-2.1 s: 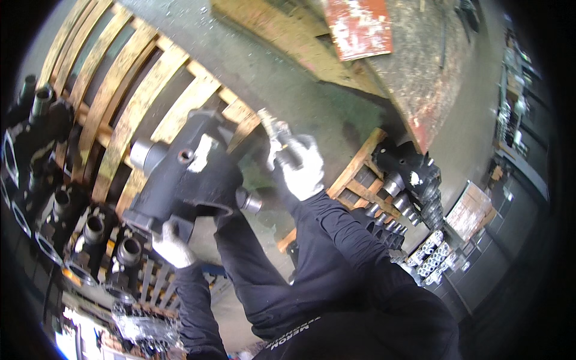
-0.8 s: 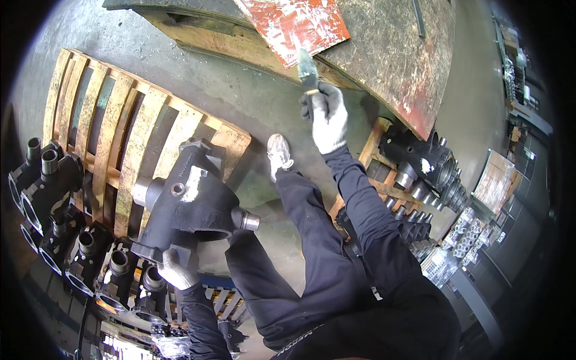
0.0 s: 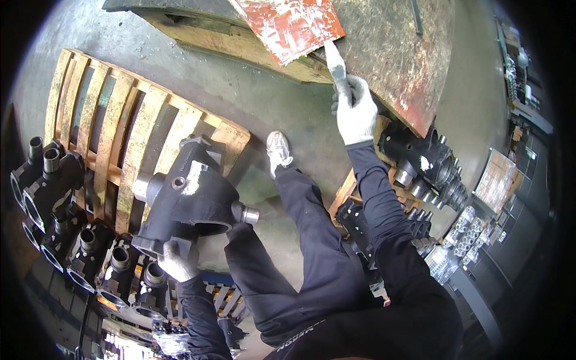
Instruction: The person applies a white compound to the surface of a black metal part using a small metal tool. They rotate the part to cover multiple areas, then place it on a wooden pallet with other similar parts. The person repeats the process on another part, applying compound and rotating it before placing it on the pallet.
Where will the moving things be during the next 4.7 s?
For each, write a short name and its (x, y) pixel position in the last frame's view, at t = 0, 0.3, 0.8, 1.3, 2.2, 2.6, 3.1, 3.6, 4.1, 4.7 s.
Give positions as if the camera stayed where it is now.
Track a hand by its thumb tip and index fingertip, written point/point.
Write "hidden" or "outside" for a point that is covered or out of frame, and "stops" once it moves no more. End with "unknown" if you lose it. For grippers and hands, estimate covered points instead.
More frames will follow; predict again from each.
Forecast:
black cast metal housing: (189, 198) (189, 198) (188, 197) (176, 209) stops
metal putty knife: (339, 75) (328, 75) (310, 83) (207, 194) (201, 217) (197, 223) (198, 228) (209, 201) (209, 201) (202, 217)
right hand: (343, 87)/(344, 82) (332, 85)/(334, 82) (317, 92)/(320, 87) (220, 199)/(215, 190) (213, 228)/(202, 217) (212, 235)/(199, 223) (215, 238)/(201, 227) (220, 212)/(207, 201) (224, 215)/(212, 203) (211, 227)/(197, 216)

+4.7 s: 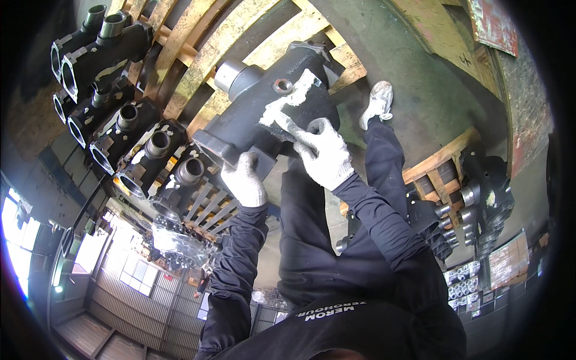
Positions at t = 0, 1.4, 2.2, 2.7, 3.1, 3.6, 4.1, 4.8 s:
metal putty knife: (296, 131) (324, 84) (315, 93) (315, 106) (318, 110) (312, 120) (296, 131) (327, 112)
left hand: (248, 154)/(248, 154) (240, 163)/(244, 164) (240, 163)/(240, 163) (240, 163)/(243, 163) (240, 162)/(242, 162) (247, 163)/(244, 160) (251, 160)/(250, 159) (255, 162)/(251, 158)
right hand: (301, 146)/(292, 128) (334, 95)/(328, 84) (328, 105)/(320, 93) (327, 117)/(314, 107) (331, 125)/(321, 112) (318, 136)/(309, 120) (307, 149)/(297, 132) (335, 129)/(326, 113)

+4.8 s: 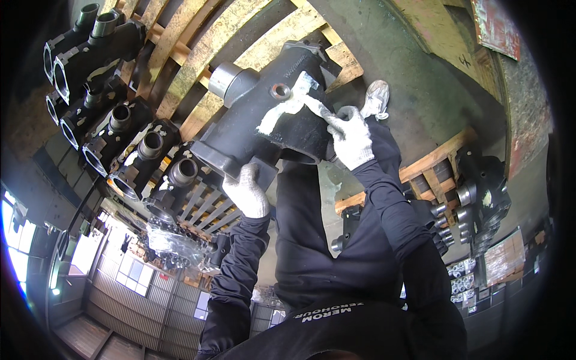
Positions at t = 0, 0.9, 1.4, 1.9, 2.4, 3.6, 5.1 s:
black cast metal housing: (267, 113) (268, 111) (270, 113) (269, 117) (284, 123) (304, 110) (317, 83)
metal putty knife: (324, 112) (290, 140) (295, 142) (329, 111) (365, 105) (502, 65) (500, 65)
left hand: (250, 165)/(246, 161) (256, 163)/(253, 158) (263, 166)/(257, 159) (275, 174)/(267, 163) (310, 175)/(297, 172) (311, 160)/(292, 158) (340, 104)/(325, 100)
right hand: (332, 130)/(323, 114) (301, 159)/(289, 141) (311, 162)/(300, 144) (339, 121)/(333, 111) (372, 114)/(372, 103) (502, 76)/(504, 73) (498, 77)/(499, 74)

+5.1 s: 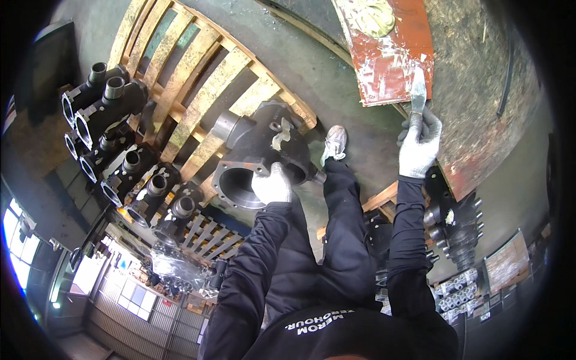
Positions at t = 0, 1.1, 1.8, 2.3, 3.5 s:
metal putty knife: (418, 103) (385, 116) (397, 108) (374, 113) (387, 106)
left hand: (276, 165)/(268, 161) (281, 164)/(271, 163) (290, 163)/(282, 167) (292, 160)/(287, 167) (277, 160)/(267, 166)
right hand: (414, 116)/(418, 112) (387, 123)/(390, 114) (397, 122)/(403, 113) (376, 126)/(381, 113) (376, 114)/(388, 114)

